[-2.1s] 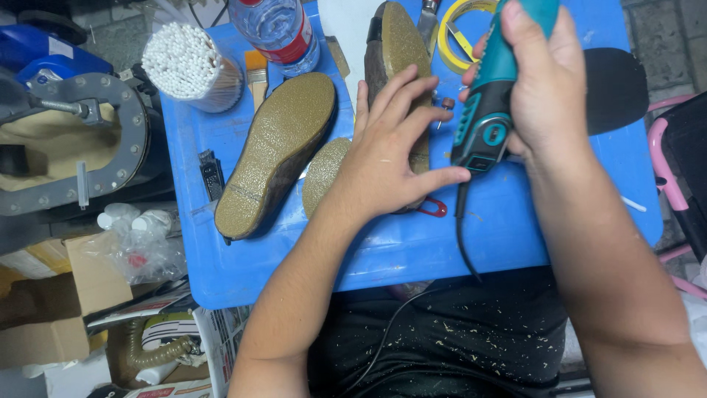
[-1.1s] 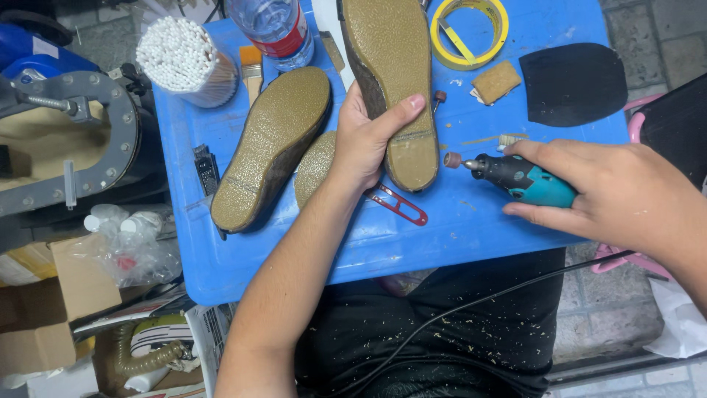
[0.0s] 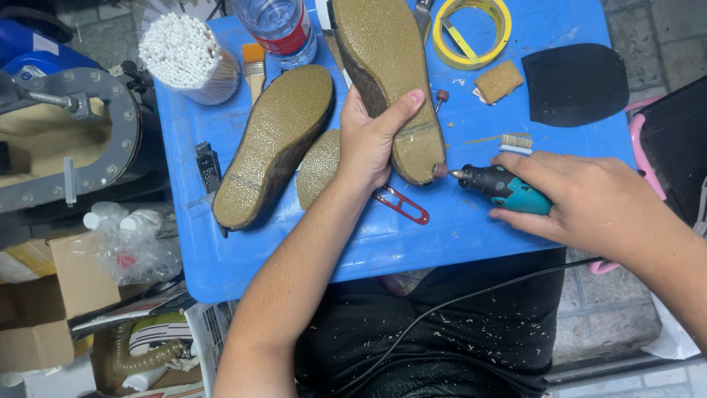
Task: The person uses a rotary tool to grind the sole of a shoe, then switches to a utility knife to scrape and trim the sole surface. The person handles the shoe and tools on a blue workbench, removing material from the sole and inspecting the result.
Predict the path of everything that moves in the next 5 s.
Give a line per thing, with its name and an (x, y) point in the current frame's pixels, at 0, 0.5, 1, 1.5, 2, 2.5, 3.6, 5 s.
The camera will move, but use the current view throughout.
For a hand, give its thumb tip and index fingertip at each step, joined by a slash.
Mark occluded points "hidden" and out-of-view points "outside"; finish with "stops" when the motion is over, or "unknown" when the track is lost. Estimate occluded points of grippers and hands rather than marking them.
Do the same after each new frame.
teal and black rotary tool: (524, 191) (520, 192) (515, 193) (511, 198) (510, 201) (511, 205) (509, 205) (528, 180)
brown shoe with tan sole: (389, 75) (382, 77) (376, 75) (372, 72) (371, 70) (370, 71) (373, 70) (424, 86)
left hand: (418, 95)/(399, 67) (411, 91)/(393, 69) (409, 89)/(390, 71) (406, 86)/(383, 70) (406, 85)/(381, 68) (405, 85)/(382, 68) (406, 84)/(381, 68) (439, 117)/(424, 80)
right hand: (494, 219)/(501, 163) (491, 213)/(503, 158) (487, 210)/(504, 153) (484, 217)/(507, 162) (483, 216)/(509, 165) (481, 220)/(506, 167) (480, 222)/(507, 170) (508, 203)/(509, 151)

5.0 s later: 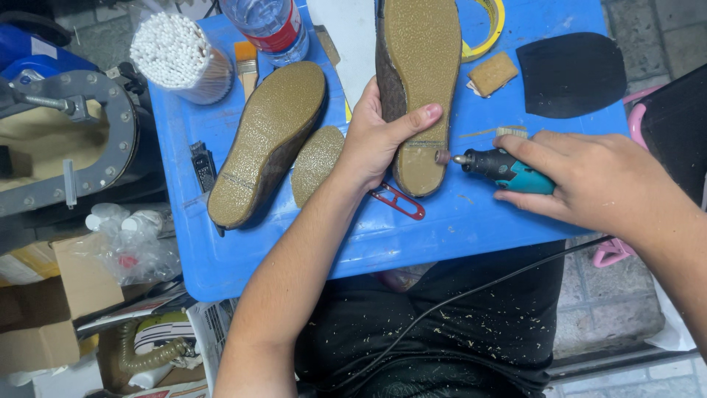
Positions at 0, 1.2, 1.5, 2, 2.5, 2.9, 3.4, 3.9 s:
teal and black rotary tool: (526, 175) (525, 187) (525, 188) (522, 193) (517, 200) (519, 198) (529, 170) (524, 180)
brown shoe with tan sole: (420, 80) (416, 81) (408, 79) (401, 77) (398, 79) (395, 78) (413, 84) (413, 85)
left hand: (435, 110)/(420, 73) (434, 108)/(418, 74) (429, 101)/(408, 74) (423, 98)/(402, 73) (422, 95)/(403, 75) (420, 94)/(399, 75) (433, 101)/(417, 78) (433, 104)/(416, 78)
right hand: (506, 198)/(507, 144) (497, 211)/(504, 158) (495, 212)/(504, 161) (493, 217)/(499, 162) (488, 222)/(492, 171) (491, 216)/(501, 165) (510, 193)/(510, 135) (497, 205)/(501, 151)

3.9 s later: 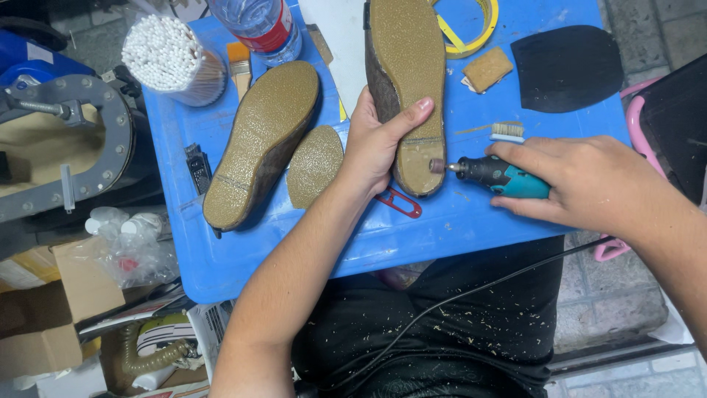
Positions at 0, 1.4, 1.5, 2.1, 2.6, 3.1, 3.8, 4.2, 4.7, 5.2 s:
teal and black rotary tool: (521, 180) (515, 190) (515, 182) (515, 185) (519, 182) (517, 180) (518, 178) (514, 194) (520, 185) (521, 191)
right hand: (494, 205)/(497, 151) (491, 215)/(487, 159) (492, 204)/(494, 152) (489, 211)/(488, 157) (489, 208)/(498, 155) (491, 205)/(490, 149) (495, 204)/(493, 146) (492, 219)/(483, 163) (490, 211)/(495, 158) (493, 218)/(493, 162)

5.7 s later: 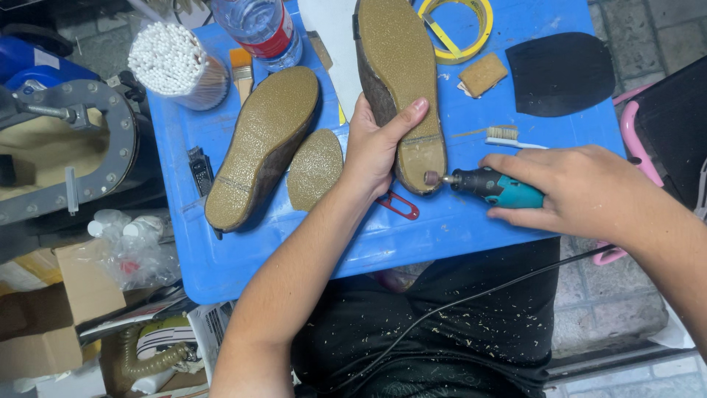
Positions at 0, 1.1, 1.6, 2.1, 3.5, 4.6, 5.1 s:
teal and black rotary tool: (515, 190) (516, 187) (517, 194) (521, 193) (518, 194) (529, 190) (526, 197)
brown shoe with tan sole: (401, 85) (405, 88) (406, 90) (402, 89) (405, 91) (376, 91) (377, 92)
left hand: (422, 104)/(405, 80) (423, 108)/(408, 83) (424, 107)/(408, 82) (422, 104)/(405, 81) (424, 107)/(410, 87) (408, 101)/(378, 82) (407, 98)/(376, 80)
right hand: (492, 219)/(486, 164) (490, 214)/(487, 162) (491, 223)/(482, 167) (493, 220)/(490, 166) (499, 219)/(488, 164) (499, 211)/(516, 155) (493, 217)/(509, 163)

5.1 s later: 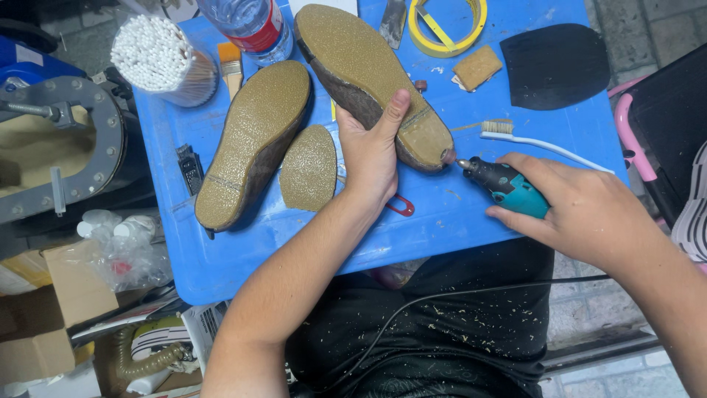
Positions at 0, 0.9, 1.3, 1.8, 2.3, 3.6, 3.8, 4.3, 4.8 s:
brown shoe with tan sole: (371, 87) (369, 87) (369, 87) (369, 87) (378, 81) (415, 90) (414, 90) (409, 87) (408, 86)
left hand: (403, 93)/(370, 75) (402, 93)/(371, 75) (403, 94)/(371, 75) (402, 93)/(371, 74) (406, 96)/(386, 74) (432, 112)/(415, 74) (433, 112)/(415, 75) (428, 109)/(408, 76) (426, 108)/(405, 78)
right hand: (490, 216)/(507, 160) (498, 207)/(516, 150) (501, 208)/(519, 151) (494, 208)/(514, 154) (496, 221)/(511, 162) (501, 217)/(496, 162) (501, 211)/(500, 154) (496, 209)/(501, 158) (495, 211)/(502, 160)

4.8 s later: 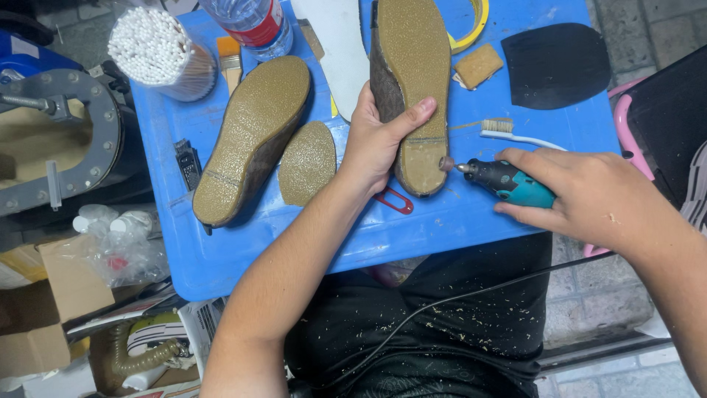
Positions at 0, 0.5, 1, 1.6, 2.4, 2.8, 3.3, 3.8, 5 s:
teal and black rotary tool: (527, 188) (528, 177) (529, 198) (536, 198) (543, 187) (545, 186) (527, 179) (519, 192) (572, 183)
brown shoe with tan sole: (412, 84) (407, 81) (392, 85) (392, 84) (376, 85) (378, 85) (423, 91) (423, 89) (417, 89)
left hand: (430, 106)/(409, 75) (427, 101)/(404, 76) (416, 95)/(391, 76) (417, 95)/(393, 75) (415, 98)/(392, 76) (414, 96)/(394, 76) (439, 111)/(421, 77) (439, 112)/(421, 76) (441, 105)/(406, 77)
right hand: (496, 210)/(505, 160) (503, 202)/(507, 150) (497, 220)/(505, 166) (502, 220)/(519, 164) (512, 209)/(533, 150) (511, 208)/(529, 147) (501, 205)/(503, 148) (493, 218)/(487, 162) (543, 212)/(550, 158)

